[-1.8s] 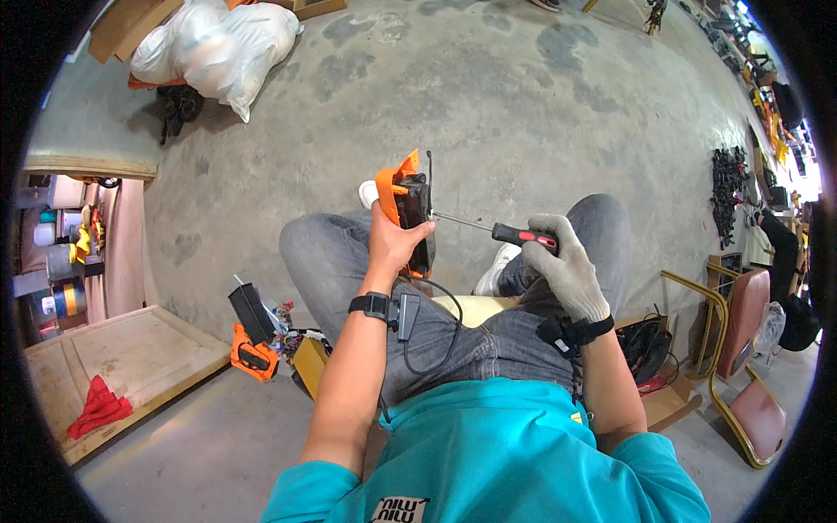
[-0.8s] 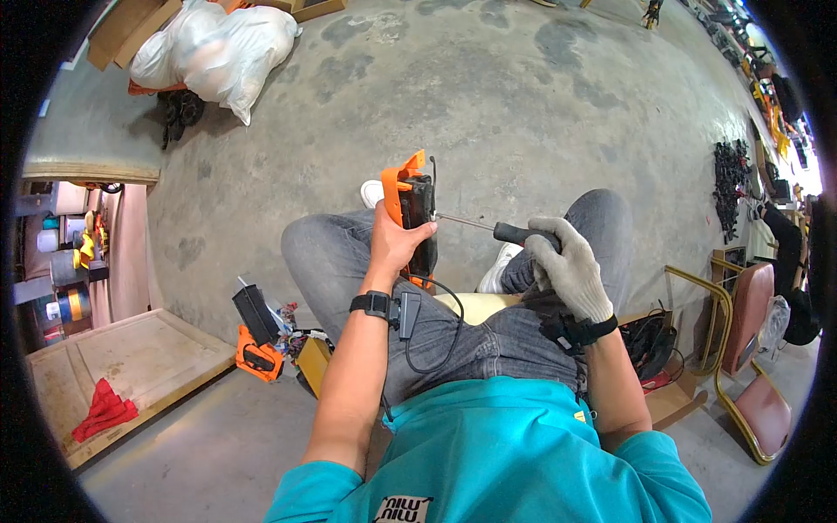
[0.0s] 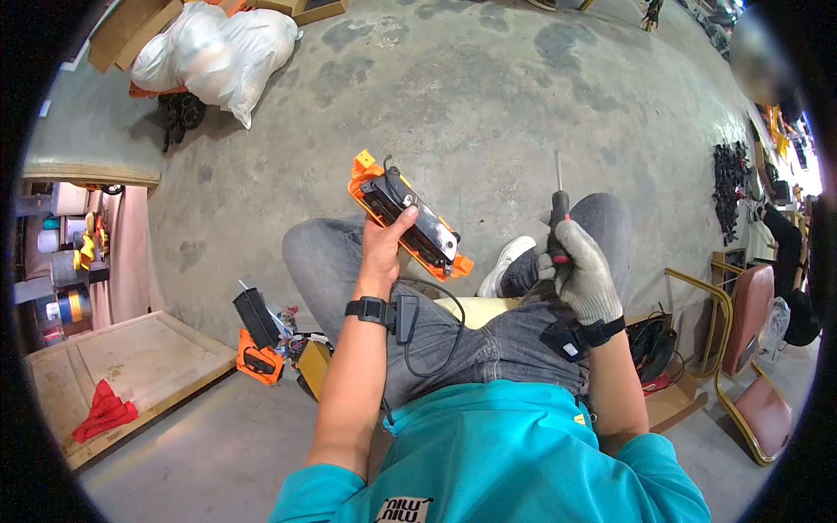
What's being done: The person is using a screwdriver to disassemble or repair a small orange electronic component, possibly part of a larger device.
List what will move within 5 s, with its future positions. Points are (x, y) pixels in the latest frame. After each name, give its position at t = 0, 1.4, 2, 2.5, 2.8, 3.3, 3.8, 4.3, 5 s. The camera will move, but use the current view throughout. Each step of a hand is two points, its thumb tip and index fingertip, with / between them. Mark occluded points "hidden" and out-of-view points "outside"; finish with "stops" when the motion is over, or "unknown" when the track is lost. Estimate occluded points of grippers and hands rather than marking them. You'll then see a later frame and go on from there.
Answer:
orange plastic frame: (396, 225) (431, 227) (422, 212) (416, 217) (426, 218) (436, 217) (438, 220) (442, 220) (444, 226)
black lamp unit with clear lens: (412, 218) (455, 223) (518, 188) (511, 201) (513, 203) (507, 206) (480, 221) (471, 224) (468, 231)
screwdriver with black and red handle: (560, 207) (477, 216) hidden hidden hidden hidden (514, 212) (502, 216) (495, 224)
left hand: (410, 209)/(401, 195) (443, 233)/(436, 207) (405, 208)/(406, 192) (374, 200)/(406, 192) (383, 201)/(414, 192) (406, 204)/(419, 193) (436, 223)/(435, 199) (456, 238)/(441, 203) (461, 242)/(442, 199)
right hand: (560, 226)/(548, 228) (448, 238)/(463, 223) (522, 193)/(512, 185) (534, 203)/(512, 200) (537, 201)/(512, 200) (535, 202)/(508, 201) (485, 231)/(484, 212) (474, 240)/(479, 222) (464, 248)/(483, 226)

